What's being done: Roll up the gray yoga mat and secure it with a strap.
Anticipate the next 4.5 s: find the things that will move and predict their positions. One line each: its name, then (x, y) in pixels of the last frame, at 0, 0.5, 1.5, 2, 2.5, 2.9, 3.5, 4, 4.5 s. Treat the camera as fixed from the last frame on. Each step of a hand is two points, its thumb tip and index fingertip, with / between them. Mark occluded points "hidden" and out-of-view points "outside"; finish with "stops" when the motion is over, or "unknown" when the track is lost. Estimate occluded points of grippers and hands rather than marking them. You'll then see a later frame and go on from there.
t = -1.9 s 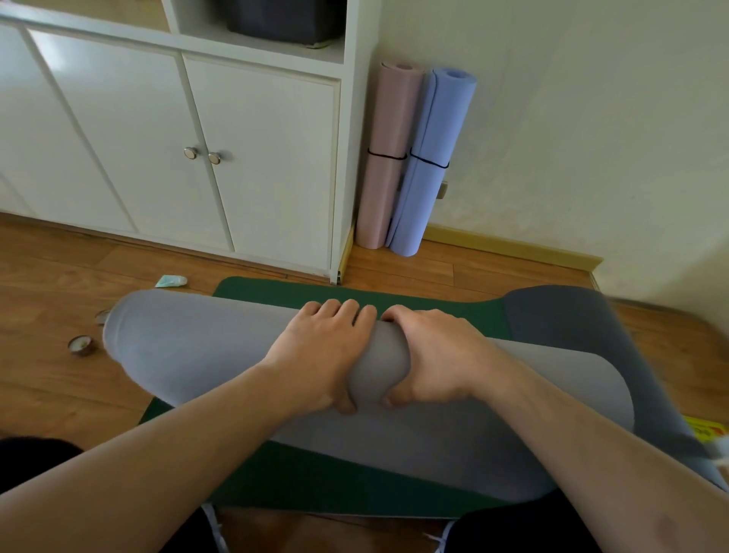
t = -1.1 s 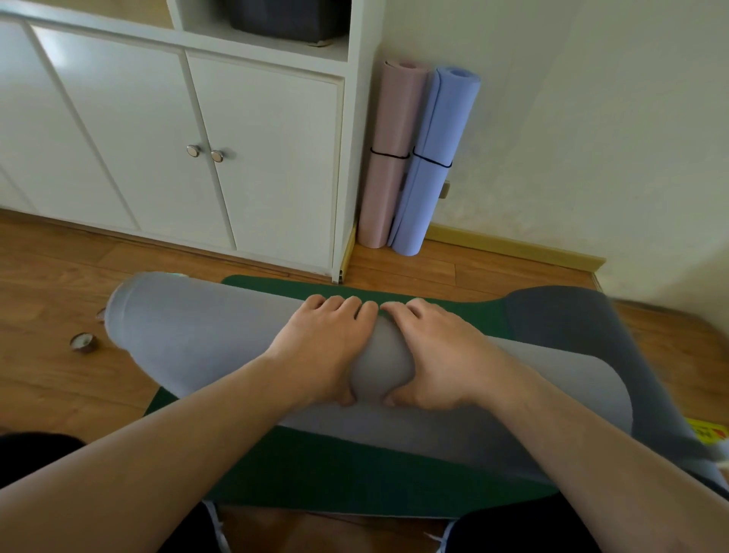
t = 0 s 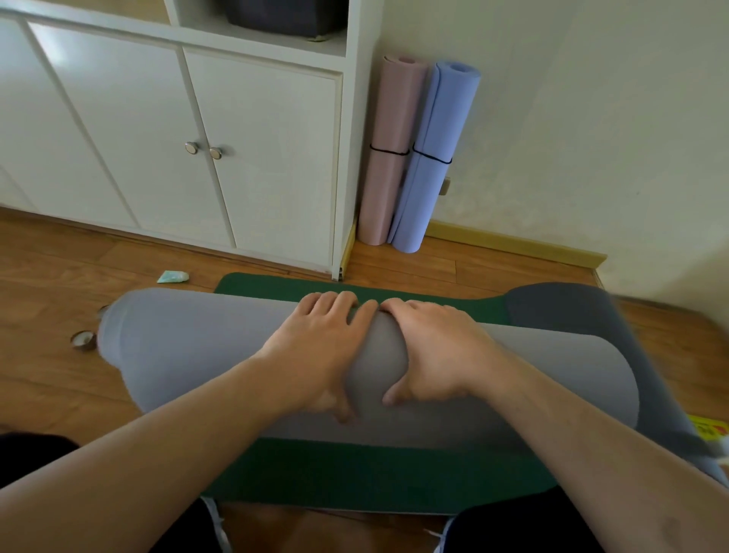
gray yoga mat: (370, 365) (361, 365) (376, 364) (368, 362) (363, 355) (374, 356) (371, 325) (366, 243) (331, 248)
left hand: (361, 414)/(376, 301) (369, 404)/(367, 321) (369, 409)/(381, 311) (372, 407)/(375, 309) (367, 396)/(363, 313) (352, 396)/(376, 295) (363, 366)/(361, 278) (377, 201)/(304, 194) (357, 190)/(290, 159)
right hand: (377, 403)/(375, 316) (380, 406)/(371, 317) (375, 405)/(379, 329) (373, 400)/(366, 312) (379, 412)/(368, 298) (378, 396)/(374, 311) (371, 367)/(381, 279) (360, 310)/(409, 239) (337, 334)/(375, 255)

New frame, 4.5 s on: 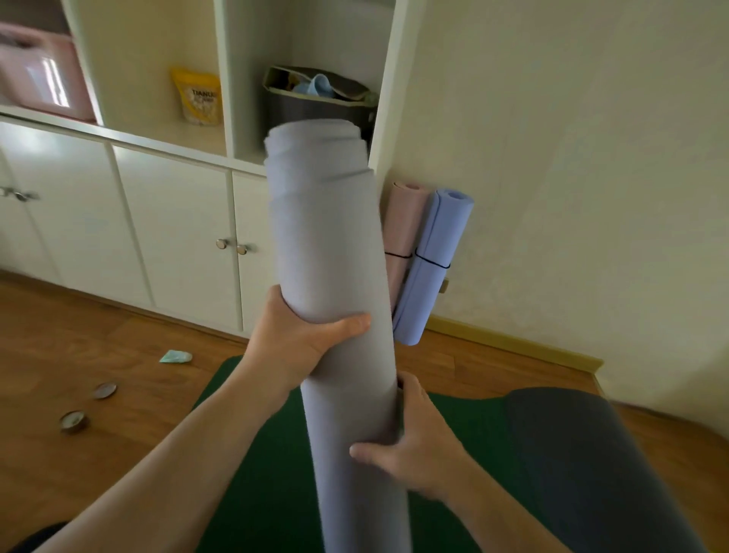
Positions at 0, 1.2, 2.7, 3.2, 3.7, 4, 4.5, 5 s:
gray yoga mat: (345, 363) (381, 442) (334, 472) (344, 471) (336, 457) (332, 455) (336, 452) (332, 483)
left hand: (374, 322)/(317, 283) (418, 427)/(393, 332) (364, 454)/(351, 336) (350, 398)/(329, 383) (346, 384)/(306, 383) (342, 376)/(310, 374) (338, 373)/(293, 326) (406, 418)/(338, 320)
right hand: (344, 447)/(382, 367) (450, 277)/(431, 230) (331, 329)/(327, 327) (347, 330)/(353, 355) (346, 325)/(362, 347) (350, 322)/(364, 345) (330, 320)/(347, 347) (300, 305)/(318, 300)

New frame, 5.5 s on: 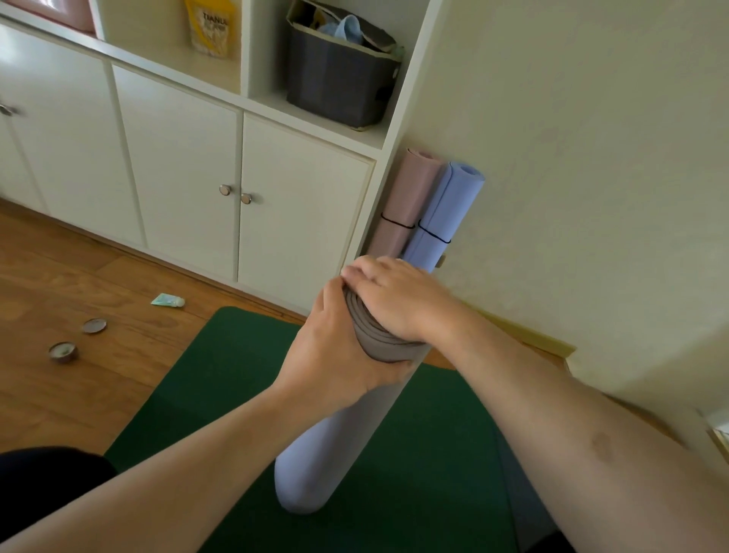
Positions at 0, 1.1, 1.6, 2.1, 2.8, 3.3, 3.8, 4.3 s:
gray yoga mat: (347, 417) (354, 400) (363, 406) (366, 396) (421, 423) (571, 504) outside outside
left hand: (419, 365)/(361, 275) (368, 300)/(373, 279) (376, 292)/(385, 278) (370, 282)/(383, 275) (467, 384)/(463, 316) outside/(713, 472) outside outside
right hand: (347, 266)/(343, 273) (374, 279)/(358, 265) (381, 285)/(368, 268) (418, 280)/(390, 260) (465, 391)/(469, 292) (693, 534)/(701, 440) outside outside

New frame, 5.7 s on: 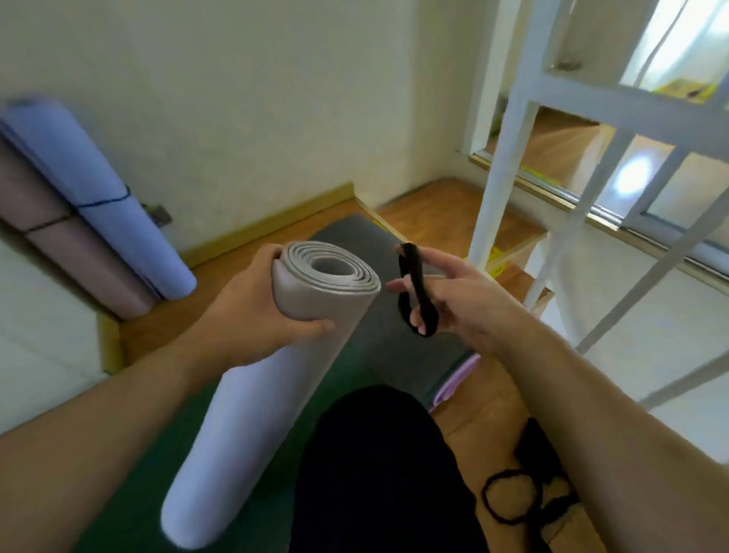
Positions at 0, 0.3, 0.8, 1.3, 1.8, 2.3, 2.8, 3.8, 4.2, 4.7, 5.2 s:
gray yoga mat: (268, 388) outside outside outside outside outside outside outside outside outside outside
black elastic loop strap: (418, 291) outside hidden hidden hidden outside outside outside outside outside outside
left hand: (334, 325)/(305, 253) (58, 347)/outside outside outside outside outside outside outside outside outside outside
right hand: (405, 284)/(396, 256) outside/(33, 249) outside outside outside outside outside outside outside outside outside

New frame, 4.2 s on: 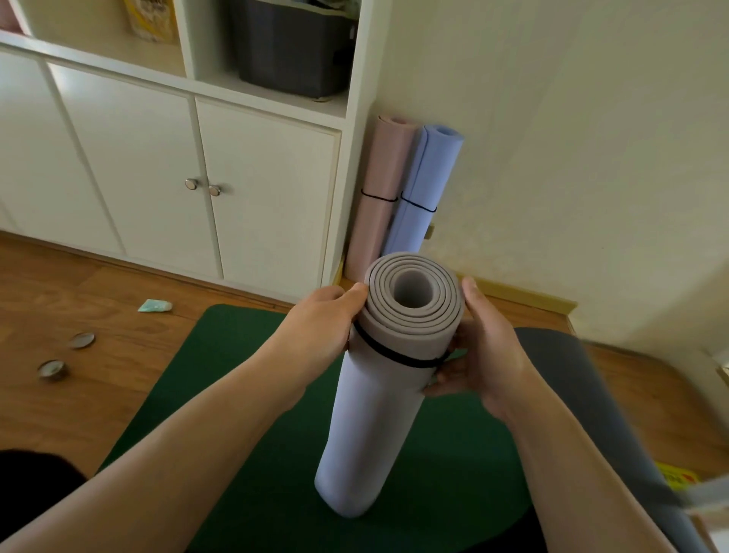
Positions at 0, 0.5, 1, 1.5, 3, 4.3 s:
gray yoga mat: (379, 399) (392, 393) stops
black elastic loop strap: (395, 357) (414, 353) (429, 365) (424, 360) (395, 412) (383, 414)
left hand: (360, 276)/(370, 310) (378, 280)/(383, 316) (383, 285)/(375, 324) (375, 299)/(372, 330) (352, 380)/(341, 385) (328, 347)/(333, 365)
right hand: (459, 281)/(415, 323) (444, 290)/(422, 310) (438, 299)/(427, 328) (446, 295)/(423, 327) (451, 400)/(434, 378) (426, 377)/(411, 392)

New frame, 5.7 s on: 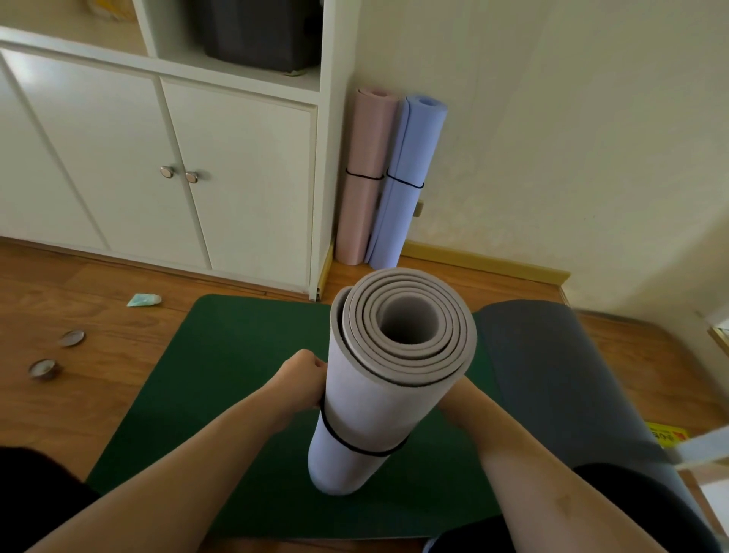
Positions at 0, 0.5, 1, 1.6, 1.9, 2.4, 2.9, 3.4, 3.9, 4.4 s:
gray yoga mat: (370, 410) (368, 390) (366, 399) (345, 388) (344, 388) (367, 330) (456, 199) (455, 182) (451, 177) (452, 173)
black elastic loop strap: (362, 452) (337, 433) stops
left hand: (322, 382)/(317, 395) (355, 256)/(351, 310) (349, 281)/(347, 327) (370, 275)/(347, 295) (410, 347)/(327, 249) (413, 299)/(366, 199) (479, 182)/(471, 127) (465, 160)/(458, 138) (456, 155)/(461, 115) (465, 157)/(468, 122)
right hand: (418, 374)/(406, 364) (374, 275)/(377, 236) (363, 261)/(364, 255) (362, 250)/(363, 264) (366, 242)/(368, 226) (363, 301)/(428, 174) (462, 177)/(496, 131) (463, 151)/(478, 134) (463, 136)/(477, 113) (474, 147)/(484, 109)

